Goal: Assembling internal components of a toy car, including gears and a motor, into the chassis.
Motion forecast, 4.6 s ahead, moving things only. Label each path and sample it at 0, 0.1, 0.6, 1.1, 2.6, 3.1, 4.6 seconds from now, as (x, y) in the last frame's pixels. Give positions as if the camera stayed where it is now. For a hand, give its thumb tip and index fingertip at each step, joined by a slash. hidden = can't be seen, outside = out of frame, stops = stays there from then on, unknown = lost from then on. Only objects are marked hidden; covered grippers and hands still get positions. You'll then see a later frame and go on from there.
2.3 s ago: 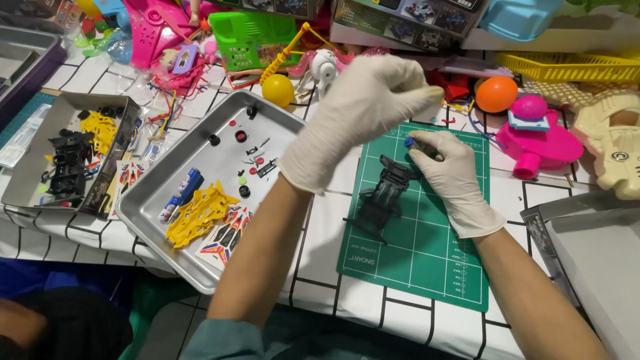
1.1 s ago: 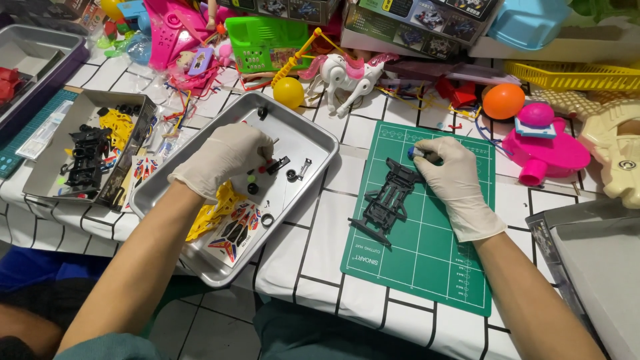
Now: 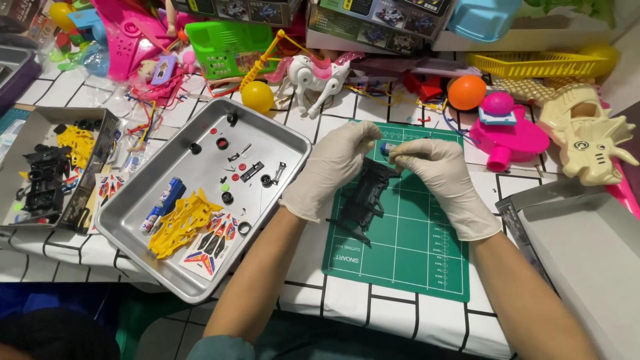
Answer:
black toy car chassis: (364, 201) (365, 200) (368, 205) (377, 187) stops
left hand: (374, 143)/(379, 136) (370, 153)/(372, 141) (377, 166)/(372, 161) (381, 170)/(377, 151) (376, 167)/(369, 159) (377, 170)/(372, 163) (380, 173)/(374, 163)
right hand: (392, 157)/(393, 148) (388, 161)/(390, 152) (383, 168)/(384, 156) (393, 185)/(392, 176) (387, 199)/(391, 195) (388, 204)/(389, 201) (394, 199)/(389, 195)

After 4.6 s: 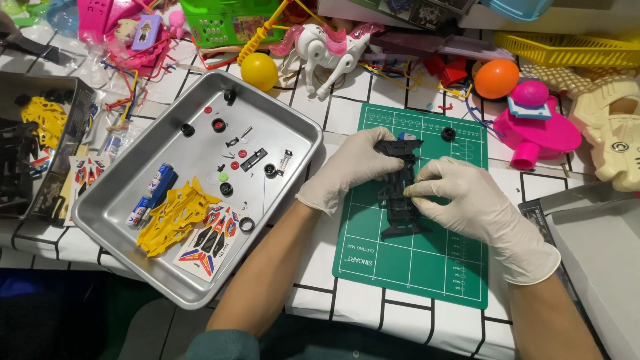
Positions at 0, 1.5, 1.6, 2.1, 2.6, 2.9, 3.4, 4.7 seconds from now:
black toy car chassis: (398, 188) (407, 201) stops
tiny metal part: (244, 207) hidden hidden hidden (422, 188) (412, 188) (409, 181) (439, 181)
left hand: (403, 171)/(395, 158) (243, 207)/(238, 195) (242, 212)/(235, 210) (330, 189)/(323, 191) (418, 197)/(419, 195) (421, 190)/(410, 192) (417, 178)/(406, 184) (439, 180)/(442, 167)
right hand: (415, 199)/(410, 194) (419, 182)/(414, 174) (419, 183)/(412, 174) (421, 181)/(415, 175) (428, 198)/(426, 193) (419, 190)/(417, 189) (419, 185)/(415, 189) (440, 177)/(451, 186)

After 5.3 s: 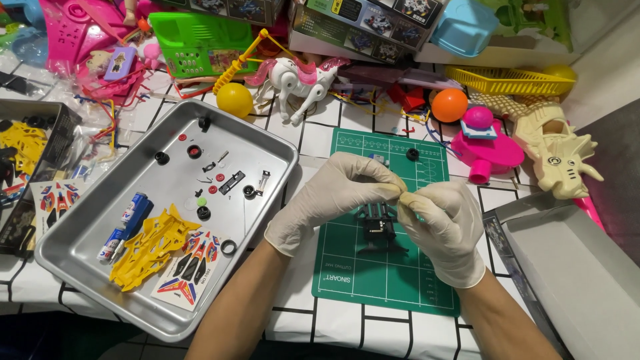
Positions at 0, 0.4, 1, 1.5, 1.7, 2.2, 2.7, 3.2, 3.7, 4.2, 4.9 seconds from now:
left hand: (400, 195)/(402, 184) (379, 159)/(379, 151) (365, 189)/(364, 164) (364, 190)/(363, 170) stops
right hand: (402, 193)/(409, 199) (383, 188)/(387, 190) (376, 226)/(378, 220) (377, 222)/(380, 219) (377, 221)/(380, 220) (382, 222)/(382, 216) (376, 224)/(377, 217) (377, 224)/(377, 215) (375, 223)/(376, 212) (381, 220)/(376, 214) (384, 220)/(377, 217)

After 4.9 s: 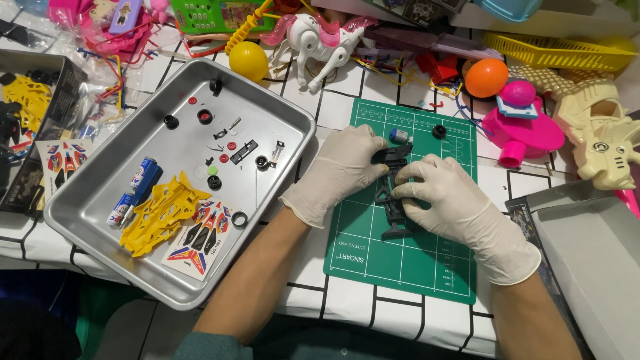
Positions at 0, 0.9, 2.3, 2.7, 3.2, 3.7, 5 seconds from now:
small silver motor with blue cap: (399, 136) (397, 137) (396, 206) stops
left hand: (386, 169)/(386, 149) (378, 162)/(379, 146) (372, 153)/(378, 149) (387, 176)/(391, 171) (385, 204)/(395, 193) (389, 205)/(394, 196) (383, 203)/(389, 197)
right hand: (405, 200)/(398, 197) (402, 138)/(400, 119) (401, 209)/(396, 194) (402, 212)/(395, 197) (400, 211)/(394, 198) (399, 211)/(394, 199) (393, 213)/(393, 204)

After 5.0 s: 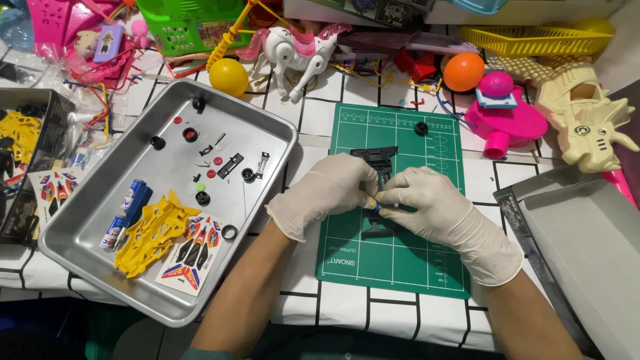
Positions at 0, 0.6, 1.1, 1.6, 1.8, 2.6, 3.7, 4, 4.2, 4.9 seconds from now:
left hand: (368, 203)/(374, 197) (368, 203)/(372, 197) (368, 204)/(372, 199) (367, 202)/(373, 195) (372, 203)/(375, 192) (379, 205)/(381, 194) (352, 203)/(372, 193) (352, 196)/(375, 188) stops
right hand: (380, 212)/(378, 203) (385, 212)/(385, 196) (382, 211)/(381, 202) (382, 212)/(379, 201) (383, 212)/(380, 200) (391, 212)/(389, 202) (390, 223)/(381, 190) (392, 217)/(386, 181) (395, 219)/(392, 183) (393, 218)/(390, 188)

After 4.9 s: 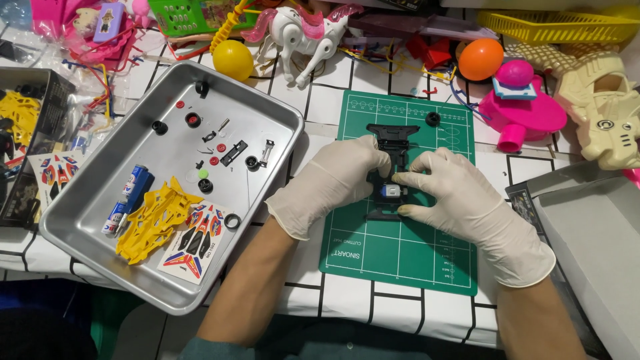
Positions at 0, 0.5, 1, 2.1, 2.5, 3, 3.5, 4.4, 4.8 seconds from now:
left hand: (363, 186)/(380, 179) (362, 185)/(381, 179) (359, 188)/(380, 179) (363, 186)/(380, 178) (378, 197)/(384, 182) (393, 198)/(394, 188) (395, 194)/(387, 195) (383, 190)/(384, 180) (387, 195)/(387, 181)
right hand: (401, 211)/(399, 180) (402, 209)/(397, 175) (390, 193)/(388, 182) (387, 194)/(392, 186) (395, 191)/(395, 183) (403, 191)/(403, 186) (408, 184)/(409, 163) (398, 190)/(400, 182) (403, 195)/(402, 177)

